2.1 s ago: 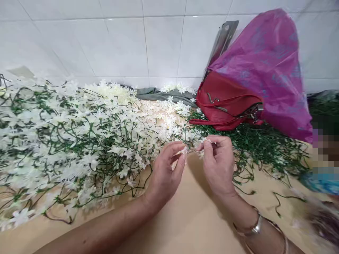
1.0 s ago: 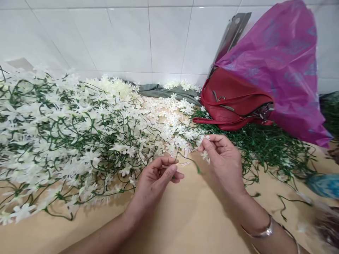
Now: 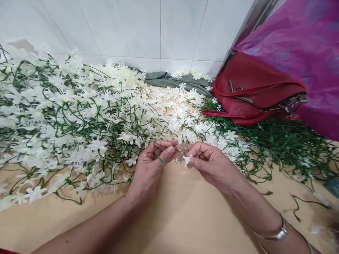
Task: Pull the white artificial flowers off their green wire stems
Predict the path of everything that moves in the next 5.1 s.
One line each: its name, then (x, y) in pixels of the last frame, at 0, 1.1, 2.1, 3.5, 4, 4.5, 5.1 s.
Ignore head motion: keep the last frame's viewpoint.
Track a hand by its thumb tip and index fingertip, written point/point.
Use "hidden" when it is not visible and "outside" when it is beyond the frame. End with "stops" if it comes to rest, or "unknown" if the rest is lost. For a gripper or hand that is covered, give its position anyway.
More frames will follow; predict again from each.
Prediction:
green wire stem: (160, 155) (158, 171) (159, 173) hidden hidden (170, 169) (160, 170)
left hand: (174, 148)/(170, 147) (181, 154)/(173, 155) (187, 153)/(184, 159) unknown

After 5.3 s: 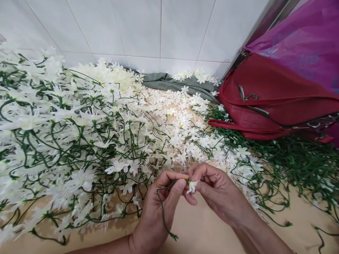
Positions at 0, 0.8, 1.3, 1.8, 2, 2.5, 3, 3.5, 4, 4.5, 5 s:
green wire stem: (162, 202) (162, 204) (166, 209) (167, 205) (166, 202) (169, 204) (163, 204) (163, 200) (160, 202) (179, 223) (183, 226)
white artificial flower: (192, 187) (192, 186) (192, 183) (196, 185) (194, 184) (190, 183) (191, 187) (190, 184) (189, 183) (201, 196) (213, 206)
left hand: (184, 177)/(188, 184) (189, 179)/(188, 187) (189, 179)/(190, 182) (188, 180)/(189, 184) (188, 179)/(189, 186) (188, 178)/(187, 186) (188, 177)/(186, 185) (188, 177)/(186, 187) (185, 177)/(185, 185) (196, 193)/(194, 196) (203, 204)/(207, 205)
right hand: (194, 181)/(196, 183) (192, 183)/(201, 184) (192, 181)/(203, 180) (196, 181)/(203, 178) (195, 181)/(200, 178) (190, 178)/(201, 181) (189, 182)/(191, 177) (188, 181)/(193, 186) (193, 177)/(197, 180) (194, 170)/(182, 162) (200, 170)/(201, 171)

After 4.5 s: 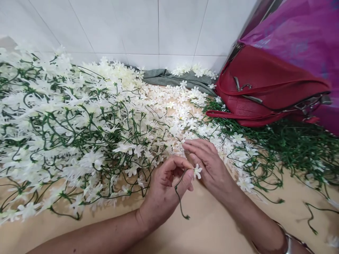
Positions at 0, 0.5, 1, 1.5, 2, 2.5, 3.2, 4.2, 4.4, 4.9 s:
green wire stem: (178, 193) (182, 197) (181, 194) (196, 191) (188, 194) (189, 199) (184, 198) stops
white artificial flower: (198, 171) (208, 180) (212, 184) (214, 166) (210, 175) (210, 177) (206, 181) stops
left hand: (194, 170)/(192, 173) (199, 180)/(203, 181) (199, 181)/(206, 182) (194, 185)/(209, 168) (199, 179)/(204, 179) (200, 188)/(212, 189) (185, 159)/(182, 155) (189, 163)/(186, 158) (191, 164)/(188, 160) (189, 167)/(192, 164)
right hand: (192, 154)/(181, 147) (198, 153)/(198, 153) (210, 144)/(206, 142) (209, 145)/(209, 147) (211, 143)/(211, 135) (202, 148)/(195, 146) (203, 152)/(198, 149) (194, 161)/(195, 163) (194, 160)/(194, 161) (190, 162)/(190, 159)

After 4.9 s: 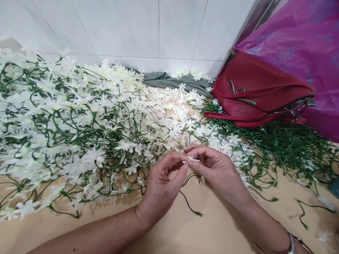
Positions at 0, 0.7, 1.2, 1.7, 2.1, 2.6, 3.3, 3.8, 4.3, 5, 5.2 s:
green wire stem: (183, 195) (183, 195) (183, 195) (194, 176) (195, 172) (181, 186) (180, 189) (179, 195) stops
white artificial flower: (202, 179) (202, 179) (202, 179) (202, 179) (203, 168) (200, 197) (195, 194) (194, 200) (193, 200) (193, 199) (192, 197)
white artificial flower: (188, 159) (192, 159) (201, 152) (214, 146) (208, 146) (203, 159) (193, 165) (190, 167) stops
left hand: (188, 166)/(191, 162) (188, 165)/(191, 162) (184, 167)/(187, 158) (211, 223)/(206, 213) (197, 183)/(200, 187) (189, 165)/(188, 163) (189, 166)/(188, 168) (187, 166)/(187, 173) (186, 164)/(185, 171) (185, 163)/(186, 170) (186, 163)/(186, 173)
right hand: (188, 160)/(189, 158) (195, 159)/(196, 166) (201, 152)/(211, 160) (214, 141)/(219, 143) (208, 144)/(210, 143) (202, 159)/(205, 156) (194, 164)/(199, 163) (190, 165)/(196, 166) (187, 166)/(194, 167) (189, 163)/(191, 164) (189, 164)/(193, 168)

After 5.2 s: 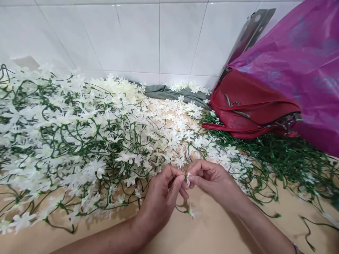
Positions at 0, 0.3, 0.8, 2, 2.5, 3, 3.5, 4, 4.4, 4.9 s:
white artificial flower: (188, 179) (184, 177) (164, 150) hidden hidden hidden hidden hidden hidden hidden
green wire stem: hidden hidden hidden hidden hidden hidden (136, 130) (187, 182) (199, 198) (205, 214)
left hand: (184, 175)/(184, 185) (182, 173)/(183, 184) (162, 161)/(159, 137) (170, 186)/(168, 164) (157, 100)/(158, 96) (160, 142)/(167, 119) (130, 133)/(148, 104) (182, 178)/(194, 168) (198, 203)/(202, 197) (197, 224)/(205, 208)
right hand: (186, 176)/(191, 179) (184, 173)/(190, 180) (210, 153)/(207, 158) (230, 145)/(222, 148) (240, 165)/(219, 163) (193, 133)/(178, 137) (235, 131)/(229, 139) (210, 202)/(204, 210) (203, 157)/(198, 157) (205, 153)/(205, 158)

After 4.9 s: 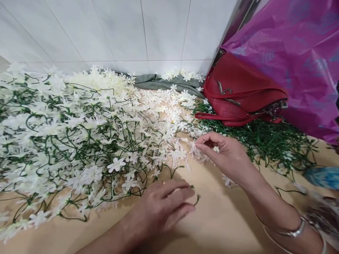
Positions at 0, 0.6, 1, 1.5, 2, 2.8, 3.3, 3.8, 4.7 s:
green wire stem: (196, 198) (201, 199) (201, 199) (201, 199) (201, 199) (201, 199) (201, 199) (201, 199) (196, 183)
white artificial flower: hidden (179, 171) (176, 157) (185, 158) (183, 157) (187, 157) (186, 162) (186, 164) (196, 149)
left hand: (190, 205)/(196, 193) (170, 172)/(171, 174) (173, 161)/(170, 170) (186, 159)/(181, 168) (185, 158)/(182, 164) (187, 160)/(186, 161) (186, 159)/(185, 159) (186, 160)/(183, 159) (215, 219)/(202, 206)
right hand: (197, 145)/(196, 149) (190, 162)/(191, 165) (196, 157)/(195, 162) (192, 157)/(194, 154) (188, 159)/(184, 159) (188, 158)/(189, 161) (188, 160)/(190, 166) (188, 162)/(184, 159) (198, 147)/(200, 146)

